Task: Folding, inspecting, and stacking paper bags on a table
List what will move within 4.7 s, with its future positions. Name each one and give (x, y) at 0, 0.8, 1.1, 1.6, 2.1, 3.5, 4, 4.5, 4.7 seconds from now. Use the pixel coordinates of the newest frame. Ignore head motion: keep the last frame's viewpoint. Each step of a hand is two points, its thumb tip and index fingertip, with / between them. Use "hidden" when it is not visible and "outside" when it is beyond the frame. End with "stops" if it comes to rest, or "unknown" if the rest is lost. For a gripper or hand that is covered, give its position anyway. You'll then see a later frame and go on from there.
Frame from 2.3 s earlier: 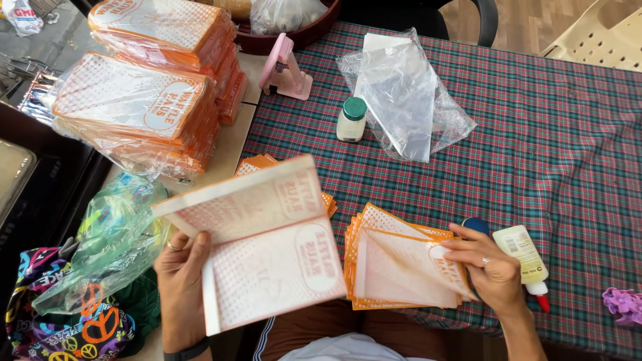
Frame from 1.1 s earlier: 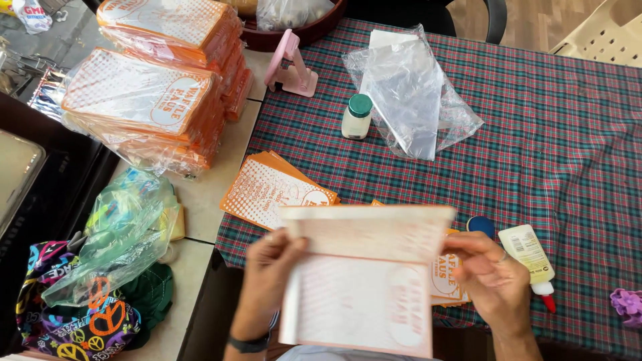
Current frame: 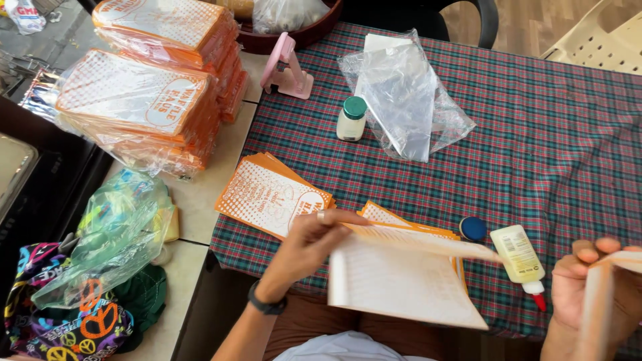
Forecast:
orange and white paper bags: (406, 273) (339, 247) (261, 232) (424, 260) (407, 262) (405, 291) (405, 291) hidden hidden
orange and white paper bag: hidden (429, 251) (411, 266) hidden hidden hidden hidden hidden hidden
orange and white paper bags: hidden hidden hidden hidden hidden (396, 234) (423, 258) (401, 281) (407, 276)
left hand: (346, 227)/(366, 224) (328, 229)/(334, 240) (201, 219)/(209, 217) (374, 229)/(378, 239) (340, 236)/(375, 227) (295, 231)/(286, 212) (347, 259)/(367, 253) (344, 250)/(340, 255) (347, 248)/(353, 244)
right hand: (630, 270)/(631, 254) (478, 246)/(488, 233) (457, 258)/(453, 256) (475, 260)/(491, 242) (470, 256)/(452, 247) (442, 249)/(448, 235) (472, 265)/(481, 261) (461, 284)/(475, 260) (459, 269)/(473, 254)

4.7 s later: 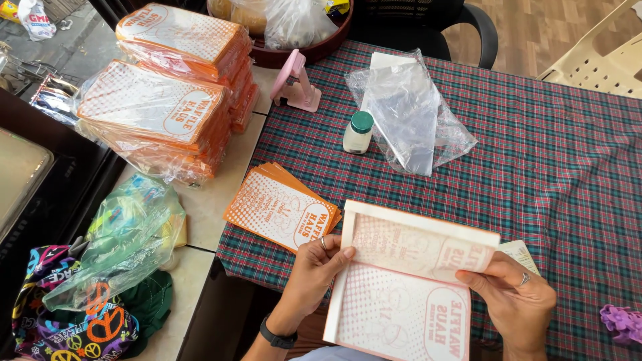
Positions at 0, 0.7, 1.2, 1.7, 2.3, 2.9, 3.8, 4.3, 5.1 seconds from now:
orange and white paper bags: (409, 281) (287, 246) (400, 280) (311, 259) (320, 256) (396, 279) (404, 263) (413, 268) (410, 278)
left hand: (352, 252)/(357, 249) (238, 233)/(235, 245) (335, 248)/(336, 255) (259, 238)/(259, 239) (282, 235)/(282, 241) (336, 248)/(338, 252) (338, 234)/(347, 228) (356, 234)/(395, 230) (386, 268)/(384, 229)
right hand: (461, 275)/(474, 261) (460, 274)/(448, 276) (467, 273)/(480, 254) (462, 271)/(450, 271) (491, 272)/(511, 257) (443, 269)/(454, 254) (507, 279)/(481, 239) (472, 275)/(455, 269) (402, 289)/(404, 244)

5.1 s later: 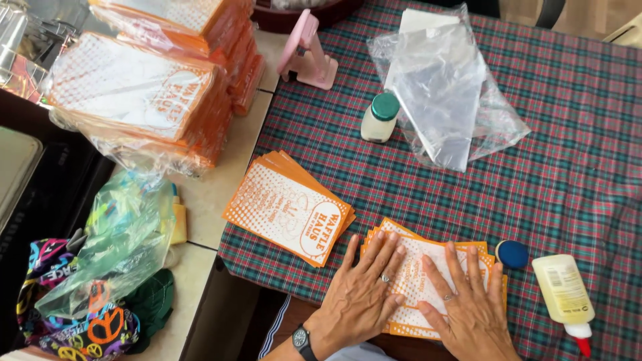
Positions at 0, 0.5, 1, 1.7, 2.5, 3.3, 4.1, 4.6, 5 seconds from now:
orange and white paper bags: hidden hidden (422, 321) (466, 283) (438, 311) (424, 323) (423, 313) (421, 295) hidden
orange and white paper bags: hidden hidden hidden hidden hidden hidden outside (500, 320) (452, 297)
left hand: (404, 296)/(405, 248) (232, 238)/(246, 232) (321, 308)/(333, 266) (359, 298)/(385, 293) (360, 279)/(370, 277) (353, 285)/(363, 278) (373, 262)/(382, 257) (395, 281)/(426, 290) (372, 270)/(382, 270)
right hand: (420, 309)/(427, 261) (430, 318)/(442, 257) (470, 308)/(463, 288) (501, 292)/(508, 276) (501, 295)/(522, 269) (478, 309)/(497, 289) outside (559, 306)/(580, 289) (515, 287)/(535, 271)

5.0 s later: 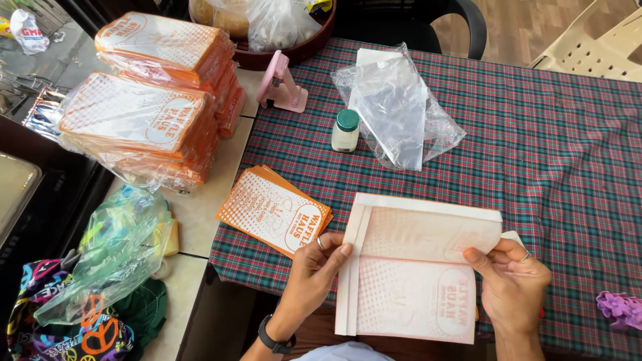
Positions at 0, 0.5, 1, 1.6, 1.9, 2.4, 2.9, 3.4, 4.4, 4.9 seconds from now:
orange and white paper bags: (416, 266) (237, 225) (397, 273) (349, 248) (358, 208) (287, 179) (389, 224) (425, 275) (408, 275) (408, 275)
orange and white paper bag: hidden (408, 271) (383, 331) (383, 331) (383, 331) (383, 313) (382, 321) (382, 321) hidden hidden
orange and white paper bag: hidden hidden hidden (451, 270) (428, 263) (417, 270) (417, 270) hidden hidden hidden
left hand: (348, 247)/(356, 248) (178, 237)/(182, 241) (332, 248)/(340, 245) (320, 234)/(328, 230) (313, 224)/(319, 220) (243, 217)/(245, 216) (318, 232)/(325, 238) (350, 245)/(375, 239) (407, 313)/(386, 253) (387, 283)/(384, 241)
right hand: (467, 254)/(481, 239) (456, 266)/(446, 269) (461, 276)/(465, 243) (502, 261)/(513, 251) (481, 282)/(480, 283) (383, 353)/(395, 291) (462, 283)/(461, 248) (464, 263)/(457, 255) (421, 274)/(420, 231) (400, 294)/(407, 245)

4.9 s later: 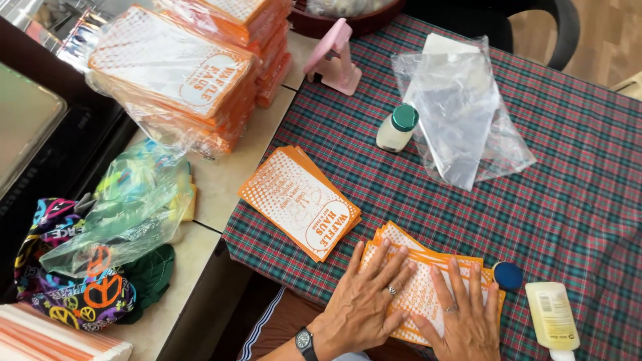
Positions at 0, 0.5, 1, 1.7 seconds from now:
orange and white paper bags: hidden hidden (401, 293) (481, 303)
left hand: (410, 314)/(415, 265) (255, 234)/(287, 184) (298, 270)/(330, 255) (376, 314)/(390, 307)
right hand: (415, 318)/(436, 270) (425, 330)/(452, 267) (447, 333)/(489, 256) (515, 321)/(525, 311)

